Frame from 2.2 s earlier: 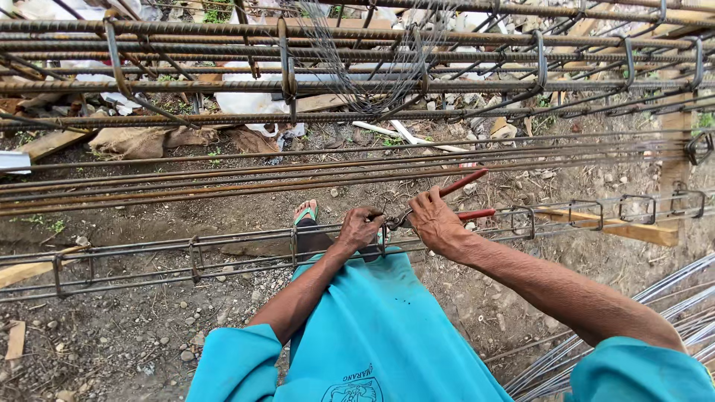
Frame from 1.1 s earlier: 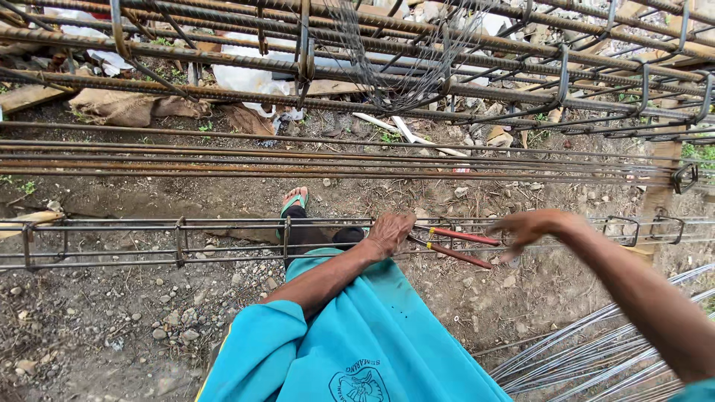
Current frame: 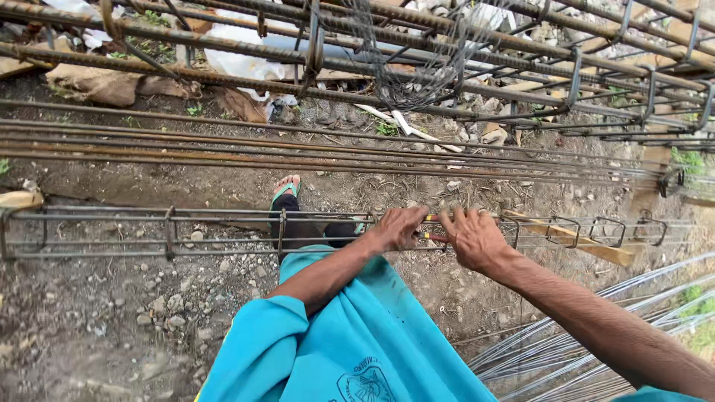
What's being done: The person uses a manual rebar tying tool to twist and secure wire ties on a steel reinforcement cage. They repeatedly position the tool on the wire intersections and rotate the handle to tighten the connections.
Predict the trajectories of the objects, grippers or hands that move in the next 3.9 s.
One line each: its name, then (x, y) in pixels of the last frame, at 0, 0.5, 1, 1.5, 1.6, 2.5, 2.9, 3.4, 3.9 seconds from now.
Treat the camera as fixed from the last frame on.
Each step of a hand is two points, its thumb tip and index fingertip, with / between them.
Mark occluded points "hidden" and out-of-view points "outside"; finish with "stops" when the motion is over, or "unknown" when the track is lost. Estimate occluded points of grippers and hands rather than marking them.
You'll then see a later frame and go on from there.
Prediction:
red-handled tying pliers: (438, 228) (431, 258) (432, 313) (467, 363) (455, 320) (519, 333) (508, 330) (517, 304) (515, 282)
left hand: (415, 237)/(429, 211) (416, 254)/(420, 251) (419, 297)/(423, 294) (468, 353)/(469, 352) (468, 358)/(468, 360) (506, 318)/(497, 316) (521, 254)/(508, 245) (504, 241)/(492, 248) (510, 245)/(510, 241)
right hand: (465, 239)/(448, 212) (443, 274)/(440, 263) (423, 326)/(431, 328) (453, 355)/(457, 357) (454, 331)/(448, 337) (510, 324)/(509, 323) (512, 303)/(505, 305) (528, 279)/(520, 277) (519, 263)/(510, 254)

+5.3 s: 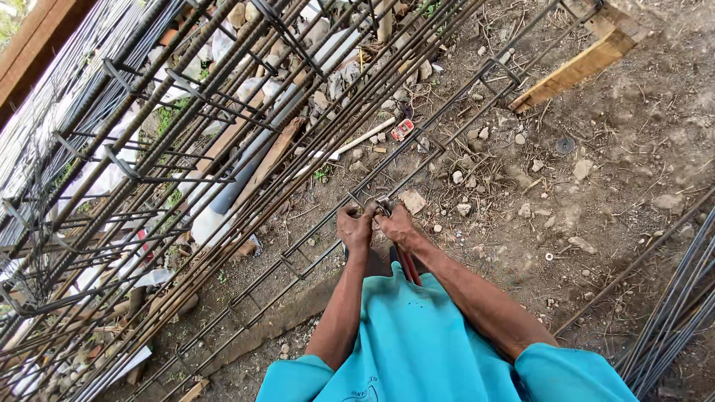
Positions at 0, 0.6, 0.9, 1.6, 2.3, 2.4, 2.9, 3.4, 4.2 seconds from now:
red-handled tying pliers: (400, 241) (400, 238) (394, 258) (387, 253) (381, 260) (378, 258) (427, 258) (373, 268) (399, 277)
left hand: (370, 209)/(354, 209) (372, 213)/(367, 225) (376, 213)/(373, 218) (373, 211)/(368, 220) (367, 228)/(363, 221) (360, 231)/(364, 219) (358, 232)/(367, 226) (362, 236)/(368, 229) (401, 234)/(399, 242)
right hand: (380, 223)/(377, 214) (377, 214)/(381, 215) (381, 225)/(391, 225) (380, 222)/(383, 227) (372, 248)/(375, 248) (367, 247)/(370, 245) (420, 258)/(431, 232) (363, 272)/(365, 257) (394, 258)/(409, 256)

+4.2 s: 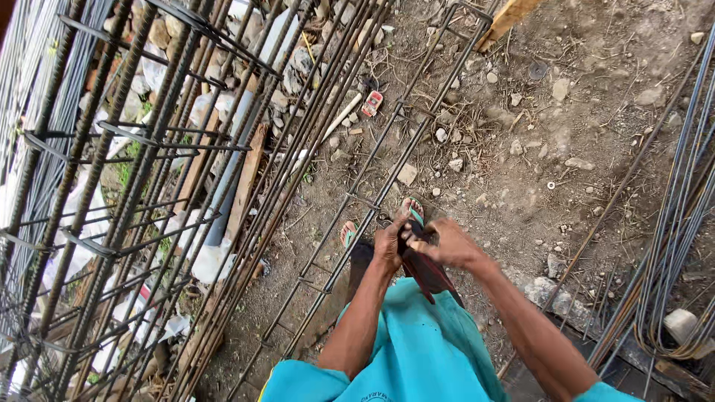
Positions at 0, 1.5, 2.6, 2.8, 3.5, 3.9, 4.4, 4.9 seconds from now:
red-handled tying pliers: (422, 261) (469, 179) (425, 177) (391, 174) (370, 187) (373, 185) (368, 185) (376, 186)
left hand: (409, 217)/(410, 226) (380, 215)/(386, 208) (314, 181)/(320, 178) (345, 182)/(354, 196) (323, 180)/(333, 181) (331, 187)/(337, 189) (341, 208)/(341, 200) (339, 198)/(340, 197)
right hand: (412, 245)/(425, 236) (455, 189)/(451, 187) (430, 188)/(430, 177) (390, 186)/(391, 184) (356, 193)/(356, 191) (356, 190)/(360, 189) (348, 187)/(368, 174) (353, 190)/(360, 188)

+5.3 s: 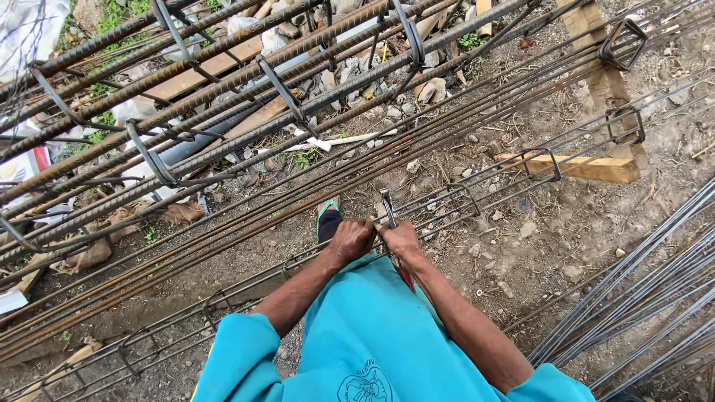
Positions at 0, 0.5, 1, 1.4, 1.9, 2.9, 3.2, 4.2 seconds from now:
red-handled tying pliers: (395, 237) (394, 233) (397, 235) (398, 229) (369, 220) (446, 218) (424, 204) (446, 222)
left hand: (376, 237)/(368, 232) (369, 232)/(369, 209) (372, 221)/(372, 218) (376, 226)/(375, 225) (377, 240)/(372, 230) (365, 226)/(368, 227) (372, 225)/(372, 225) (412, 239)/(406, 218)
right hand: (377, 229)/(380, 231) (378, 225)/(380, 229) (379, 227)/(380, 226) (381, 227)/(383, 231) (368, 237)/(368, 236) (455, 223)/(426, 220) (425, 210)/(422, 209) (419, 244)/(424, 226)

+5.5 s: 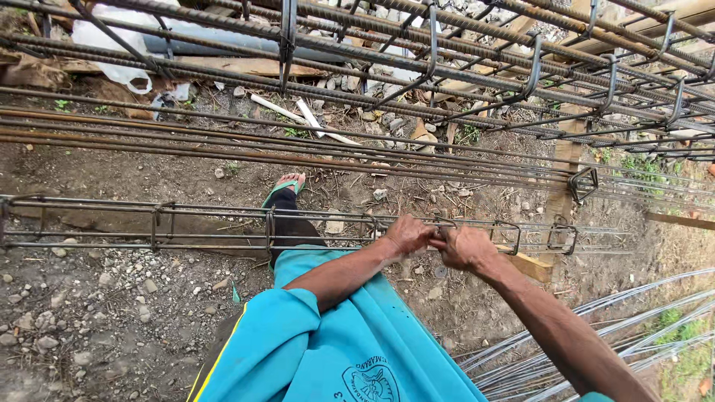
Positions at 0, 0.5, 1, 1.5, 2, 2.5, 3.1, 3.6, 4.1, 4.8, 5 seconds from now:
red-handled tying pliers: (442, 236) (412, 328) (412, 361) (441, 346) (430, 331) (458, 296) (454, 266) (452, 269) (430, 259) (456, 284) (451, 281)
left hand: (430, 239)/(422, 241) (403, 306)/(400, 309) (420, 352)/(424, 351) (408, 330)/(394, 324) (425, 298)/(416, 301) (440, 256)/(429, 249) (441, 241)/(435, 242) (441, 263)/(442, 259) (437, 250)/(427, 244) (427, 247)/(420, 251) (424, 248)/(419, 249)
right hand: (441, 248)/(448, 249) (411, 345)/(417, 342) (420, 348)/(399, 363) (431, 340)/(426, 343) (423, 328)/(423, 319) (454, 281)/(451, 279) (451, 256)/(445, 254) (448, 266)/(443, 269) (432, 261)/(423, 260) (454, 274)/(452, 272) (443, 282)/(444, 276)

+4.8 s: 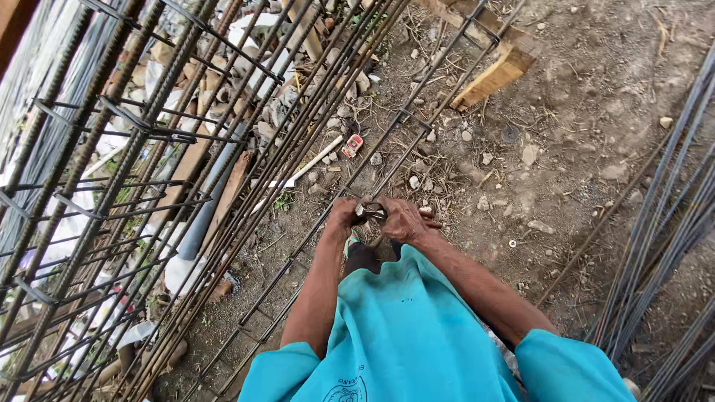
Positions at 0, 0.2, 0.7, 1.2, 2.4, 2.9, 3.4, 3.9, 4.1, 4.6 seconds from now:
red-handled tying pliers: (391, 212) (391, 212) (386, 243) (405, 250) (389, 255) (402, 252) (401, 245) (474, 255) (487, 216) (408, 215)
left hand: (363, 203)/(363, 210) (367, 202)/(366, 207) (371, 200)/(366, 208) (376, 200)/(363, 201) (404, 224)/(388, 231) (399, 218)/(398, 230) (383, 231)/(385, 226) (367, 226)/(379, 227) (366, 221)/(371, 211) (381, 193)/(384, 192)
right hand: (375, 212)/(378, 208) (382, 222)/(383, 215) (379, 212)/(382, 213) (387, 227)/(391, 228) (377, 262)/(390, 238) (396, 257)/(418, 256) (393, 278)/(403, 281) (465, 263)/(472, 265) (471, 234)/(478, 231) (402, 222)/(404, 225)

